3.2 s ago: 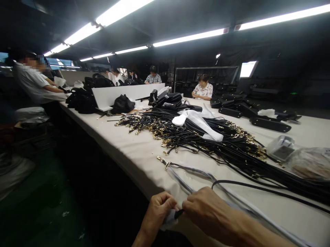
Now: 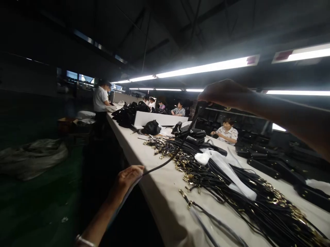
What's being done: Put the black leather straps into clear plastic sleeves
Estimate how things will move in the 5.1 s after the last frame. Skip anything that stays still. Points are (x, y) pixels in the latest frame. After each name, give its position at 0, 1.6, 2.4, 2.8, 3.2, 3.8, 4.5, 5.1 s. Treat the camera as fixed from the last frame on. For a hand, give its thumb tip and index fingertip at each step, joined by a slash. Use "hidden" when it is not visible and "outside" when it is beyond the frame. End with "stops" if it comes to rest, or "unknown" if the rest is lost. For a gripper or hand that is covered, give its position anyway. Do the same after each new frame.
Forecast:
black leather strap with gold clasps: (171, 159) outside (233, 218) stops
clear plastic sleeve: (123, 202) outside (201, 199) stops
clear plastic sleeve: hidden hidden hidden hidden (236, 181) (198, 155) (183, 168) (183, 160)
left hand: (142, 169)/(144, 173) (205, 216)/(202, 210) (215, 221)/(218, 212) (236, 187)/(236, 187) (235, 184)/(233, 183) (191, 160)/(189, 162) (169, 169)/(168, 170) (172, 163)/(171, 163)

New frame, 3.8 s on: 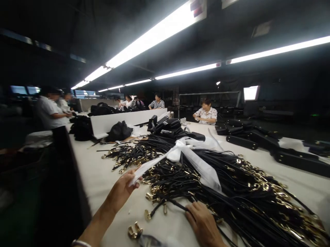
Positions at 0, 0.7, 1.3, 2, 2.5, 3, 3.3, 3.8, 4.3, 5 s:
black leather strap with gold clasps: (178, 204) (178, 204) (178, 204) (178, 204) (178, 204) outside outside outside outside hidden
clear plastic sleeve: (152, 163) (148, 180) (146, 169) (142, 165) (80, 216) hidden outside outside outside outside
left hand: (138, 177)/(137, 180) (126, 191)/(125, 192) (129, 180)/(129, 179) (123, 170)/(125, 170) unknown
right hand: (188, 211)/(186, 212) (188, 214)/(187, 211) (187, 215)/(187, 210) (186, 216)/(186, 210) (185, 213)/(187, 211) (173, 218)/(173, 218) outside outside outside unknown

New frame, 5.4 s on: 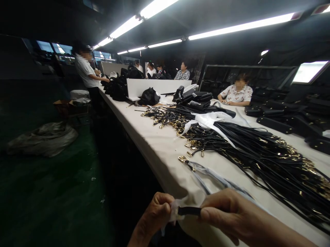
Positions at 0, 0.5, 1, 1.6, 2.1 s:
black leather strap with gold clasps: (192, 211) (269, 200) (310, 232) outside outside
clear plastic sleeve: (173, 213) (181, 206) (203, 233) (222, 229) (225, 238)
left hand: (167, 207)/(175, 213) (183, 203)/(181, 207) (216, 224)/(211, 225) (229, 232)/(224, 227) (232, 238)/(223, 236)
right hand: (199, 213)/(213, 232) (215, 215)/(215, 219) (235, 228)/(234, 236) outside (259, 238)/outside

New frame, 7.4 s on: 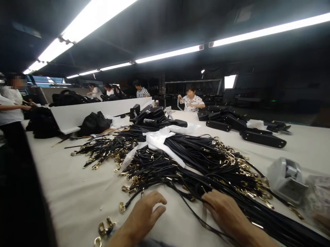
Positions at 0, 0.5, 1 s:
black leather strap with gold clasps: (193, 211) (193, 211) (169, 193)
clear plastic sleeve: (131, 155) (131, 155) (135, 149)
left hand: (164, 207)/(167, 207) (146, 174)/(147, 176) (127, 160)/(126, 163)

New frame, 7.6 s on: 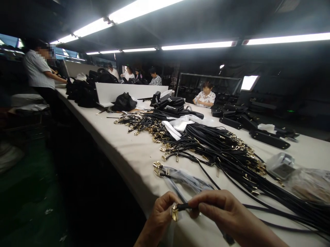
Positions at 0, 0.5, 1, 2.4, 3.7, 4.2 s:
black leather strap with gold clasps: (253, 207) (248, 208) hidden (238, 204) (250, 199) (247, 207)
clear plastic sleeve: (172, 226) (173, 222) (160, 231) (175, 223) (178, 232) outside
left hand: (180, 208)/(180, 212) (177, 218)/(182, 218) (168, 211)/(176, 225) (179, 224)/(173, 225) (178, 225)/(177, 224) (188, 237)/(178, 229)

